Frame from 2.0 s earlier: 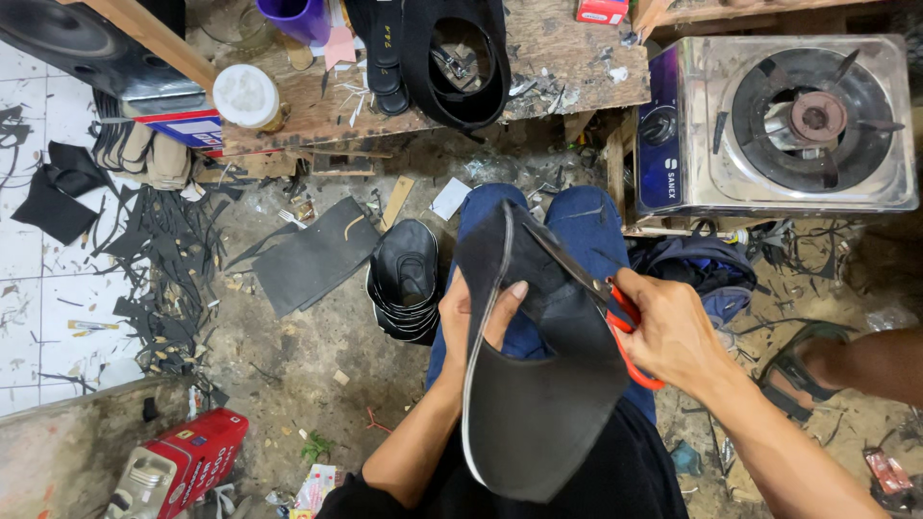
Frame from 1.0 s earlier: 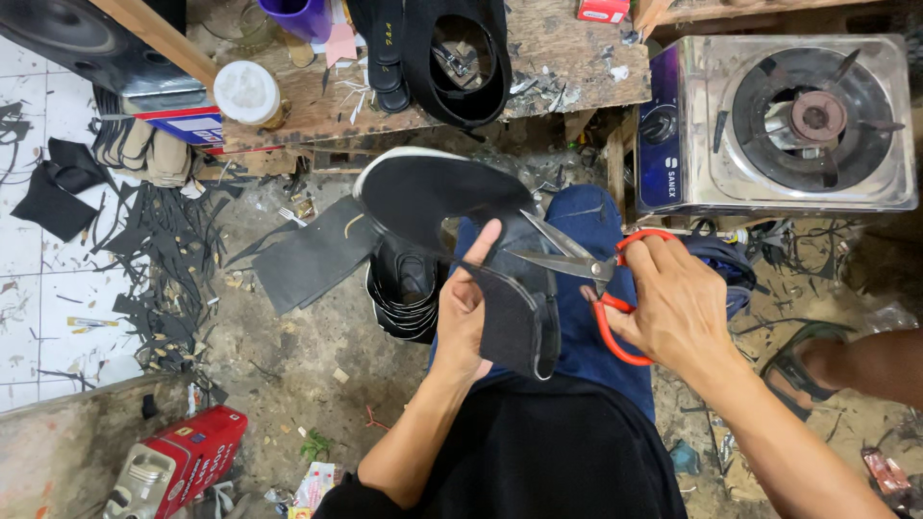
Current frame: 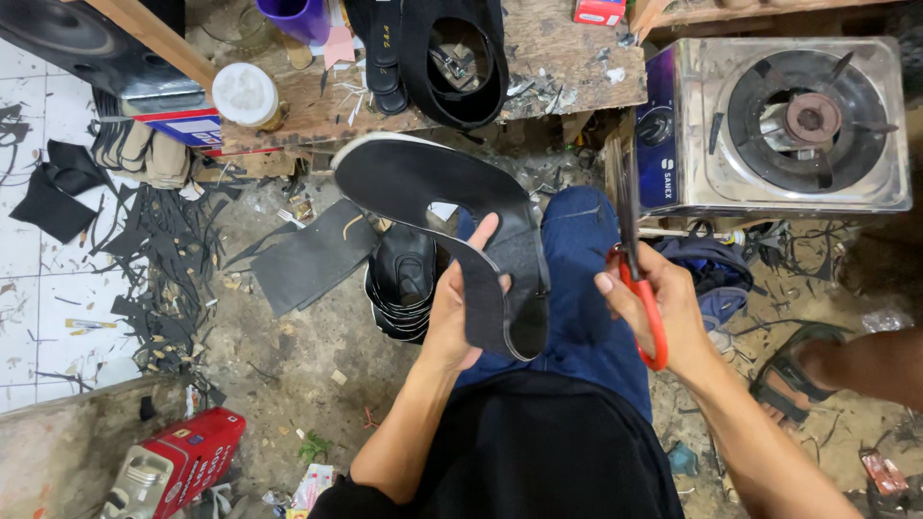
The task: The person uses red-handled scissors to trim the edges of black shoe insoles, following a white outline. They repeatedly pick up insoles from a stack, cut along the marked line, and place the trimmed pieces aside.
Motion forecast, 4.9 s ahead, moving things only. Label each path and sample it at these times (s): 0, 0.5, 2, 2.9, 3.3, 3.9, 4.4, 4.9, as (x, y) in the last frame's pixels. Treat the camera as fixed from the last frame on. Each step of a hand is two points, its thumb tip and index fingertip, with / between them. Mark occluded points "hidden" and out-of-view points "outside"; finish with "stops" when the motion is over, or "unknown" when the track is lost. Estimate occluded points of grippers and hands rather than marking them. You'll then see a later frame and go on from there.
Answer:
red-handled scissors: (632, 259) (703, 234) (584, 306) (596, 291) (592, 291) (613, 269) (578, 307) (580, 304)
black shoe piece with white edge: (459, 231) (585, 256) (514, 230) (516, 249) (513, 248) (513, 232) (495, 209) (503, 220)
left hand: (509, 285)/(494, 222) (476, 291)/(495, 244) (548, 271)/(523, 213) (542, 278)/(537, 230) (531, 281)/(530, 234) (547, 282)/(544, 234) (554, 285)/(538, 214) (553, 291)/(545, 220)
right hand: (597, 277)/(609, 275) (621, 256)/(645, 231) (577, 322)/(576, 342) (595, 308)/(583, 325) (586, 301)/(586, 334) (597, 291)/(581, 291) (567, 331)/(560, 324) (577, 322)/(563, 326)

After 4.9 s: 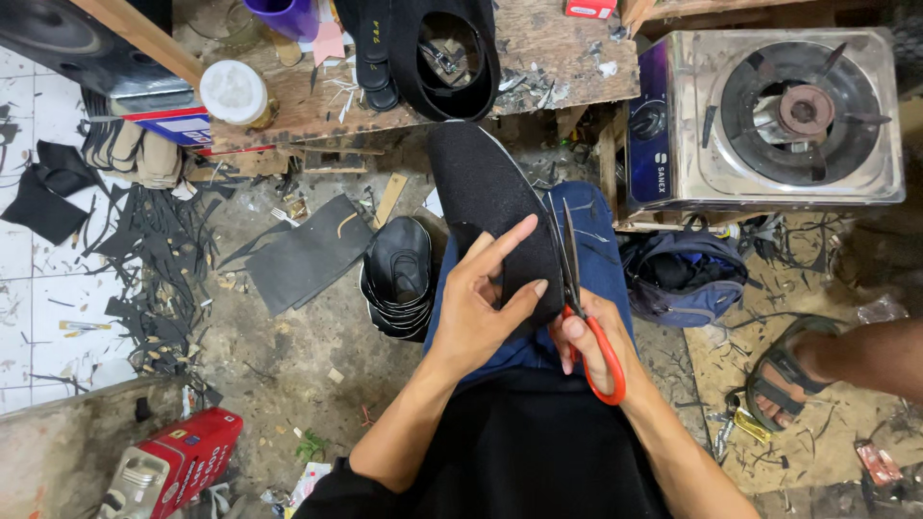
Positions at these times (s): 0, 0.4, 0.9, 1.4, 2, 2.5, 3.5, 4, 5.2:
red-handled scissors: (573, 300) (573, 299) (571, 302) (611, 267) (673, 239) (629, 248) (634, 238) (577, 231) (590, 229)
black shoe piece with white edge: (493, 216) (500, 215) (502, 218) (493, 230) (581, 246) (474, 120) (452, 3) (446, 36) (446, 36)
left hand: (545, 288)/(535, 216) (544, 292)/(537, 220) (540, 297)/(537, 226) (523, 297)/(524, 235) (503, 320)/(485, 308) (460, 225)/(439, 222) (487, 69)/(460, 38) (503, 226)/(472, 186) (435, 277)/(421, 272)
right hand: (569, 318)/(556, 323) (569, 315)/(568, 336) (571, 314)/(567, 346) (576, 304)/(581, 312) (626, 261)/(616, 222) (589, 245)/(582, 246) (590, 235)/(586, 239) (543, 238)/(554, 248) (559, 231)/(561, 240)

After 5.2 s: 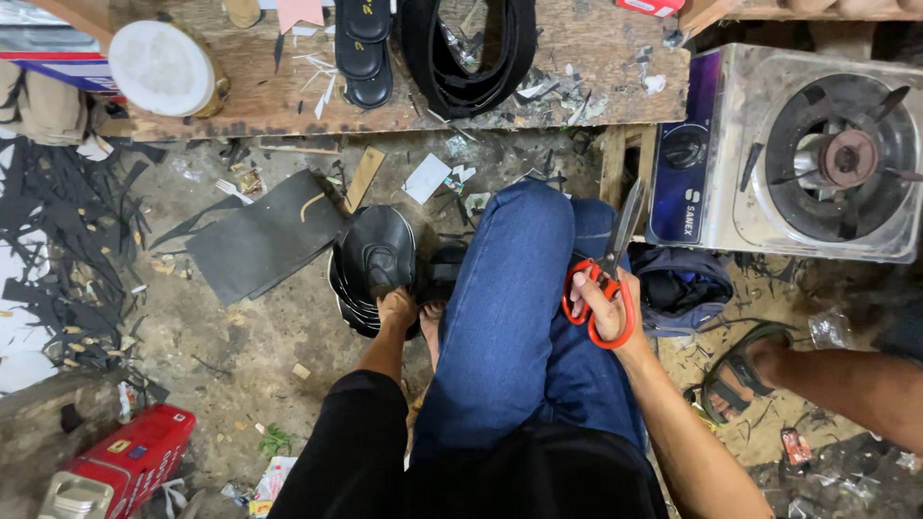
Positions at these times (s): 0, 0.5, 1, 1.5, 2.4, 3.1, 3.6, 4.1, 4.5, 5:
red-handled scissors: (609, 268) (608, 266) (606, 267) (674, 294) (757, 363) (659, 376) (650, 375) (637, 370) (621, 351) (620, 353)
black shoe piece with white edge: (376, 257) (377, 247) (373, 270) (567, 318) (667, 395) (582, 417) (560, 440) (577, 473) (584, 447) (594, 472)
left hand: (419, 283)/(402, 274) (413, 261)/(395, 261) (307, 267)/(328, 276) (443, 271)/(449, 295) (550, 324)/(547, 274) (548, 334)/(515, 252) (534, 327)/(499, 256) (539, 353)/(501, 273) (547, 346)/(502, 275) (553, 350)/(519, 287)
right hand: (575, 268)/(575, 275) (576, 267)/(574, 276) (573, 265)/(571, 271) (621, 312)/(617, 272) (742, 395)/(686, 323) (622, 396)/(674, 368) (620, 399)/(675, 370) (616, 390)/(669, 363) (630, 374)/(656, 342) (607, 366)/(647, 362)

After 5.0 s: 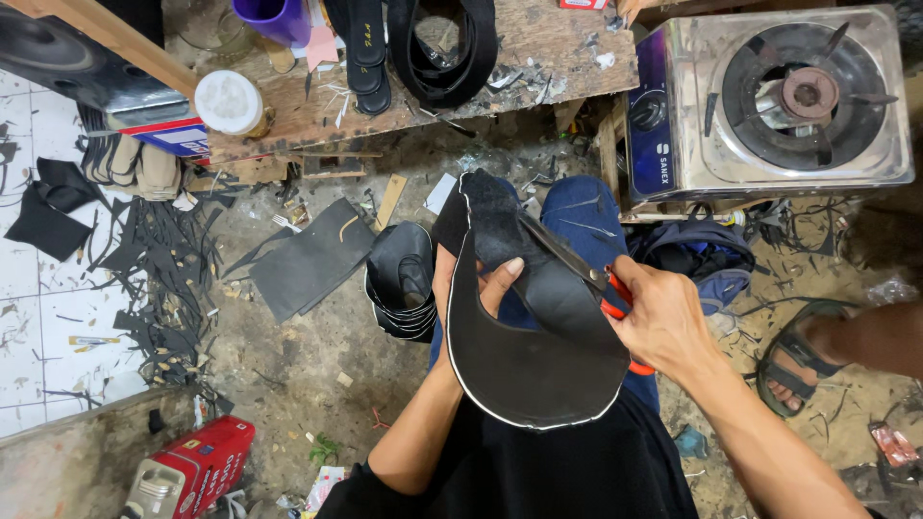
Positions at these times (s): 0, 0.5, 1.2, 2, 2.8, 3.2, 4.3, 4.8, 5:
red-handled scissors: (600, 283) (604, 279) (605, 278) (603, 286) (591, 280) (586, 277) stops
black shoe piece with white edge: (528, 307) (529, 294) (542, 298) (550, 308) (520, 321) (506, 307) (519, 306) stops
left hand: (520, 261)/(486, 212) (516, 258)/(468, 201) (525, 269)/(480, 213) (525, 266)/(480, 206) (505, 254)/(481, 217) (501, 253)/(474, 205) (500, 254)/(476, 209) stops
right hand: (590, 295)/(627, 288) (610, 303)/(631, 270) (606, 299)/(634, 265) (598, 291)/(632, 289) (591, 293)/(615, 278) (591, 295)/(611, 277) (598, 305)/(611, 276) (584, 300)/(609, 279) (589, 301)/(606, 277)

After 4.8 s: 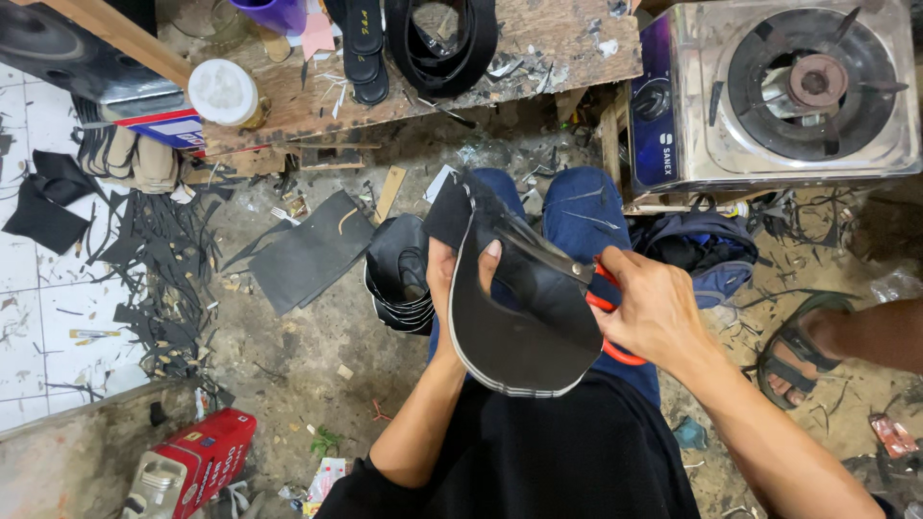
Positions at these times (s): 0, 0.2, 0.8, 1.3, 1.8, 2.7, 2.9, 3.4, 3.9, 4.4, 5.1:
black shoe piece with white edge: (516, 291) (518, 296) (528, 308) (529, 308) (522, 310) (508, 314) (512, 309) (520, 312) (519, 318) stops
left hand: (497, 244)/(466, 201) (498, 247)/(469, 204) (513, 254)/(492, 215) (520, 255)/(514, 227) (521, 258)/(504, 223) (507, 262)/(496, 239) (495, 254)/(476, 214) (507, 250)/(500, 223) (512, 255)/(498, 228) (510, 255)/(489, 218) (506, 252)/(487, 219)
right hand: (585, 293)/(611, 272) (590, 295)/(608, 270) (582, 285)/(605, 263) (575, 284)/(605, 275) (567, 279)/(597, 258) (569, 269)/(605, 278) (580, 286)/(620, 279) (591, 295)/(611, 276) (570, 288)/(603, 266) (567, 288)/(610, 291) (571, 293)/(604, 276)

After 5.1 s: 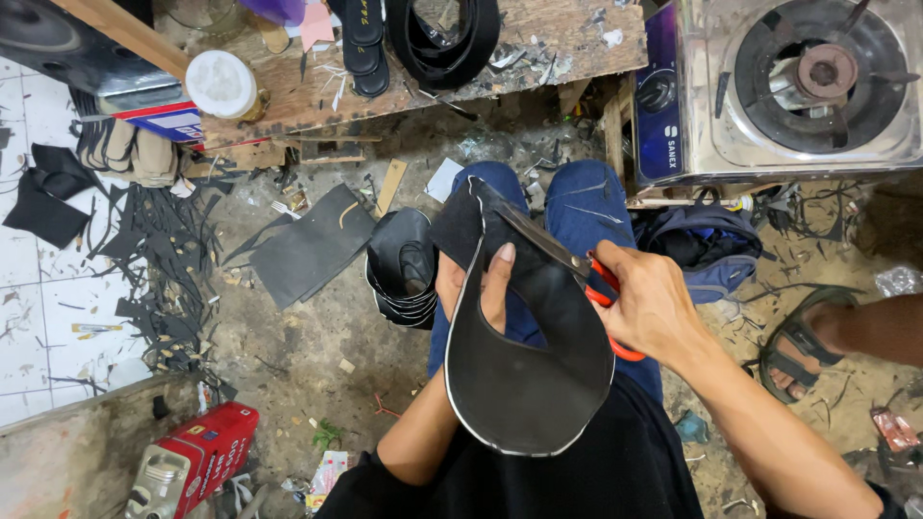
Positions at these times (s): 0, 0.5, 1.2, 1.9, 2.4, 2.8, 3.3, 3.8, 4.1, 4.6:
red-handled scissors: (583, 270) (577, 264) (577, 266) (580, 260) (593, 240) (595, 226) (597, 209) (594, 197) (593, 203) (602, 199)
black shoe piece with white edge: (522, 320) (516, 321) (510, 318) (528, 314) (533, 275) (525, 253) (469, 169) (502, 183) (500, 183) (480, 179)
left hand: (509, 247)/(489, 213) (502, 244)/(482, 212) (501, 237)/(486, 220) (505, 241)/(500, 217) (519, 204)/(515, 176) (511, 205)/(512, 183) (506, 196)/(496, 144) (510, 213)/(504, 151) (511, 207)/(504, 152) (513, 213)/(494, 147)
right hand: (574, 288)/(607, 271) (574, 279)/(607, 271) (586, 285)/(602, 264) (583, 277)/(611, 269) (596, 253)/(621, 254) (584, 248)/(624, 242) (587, 230)/(623, 205) (584, 222)/(624, 195) (583, 223)/(626, 215) (588, 223)/(628, 191)

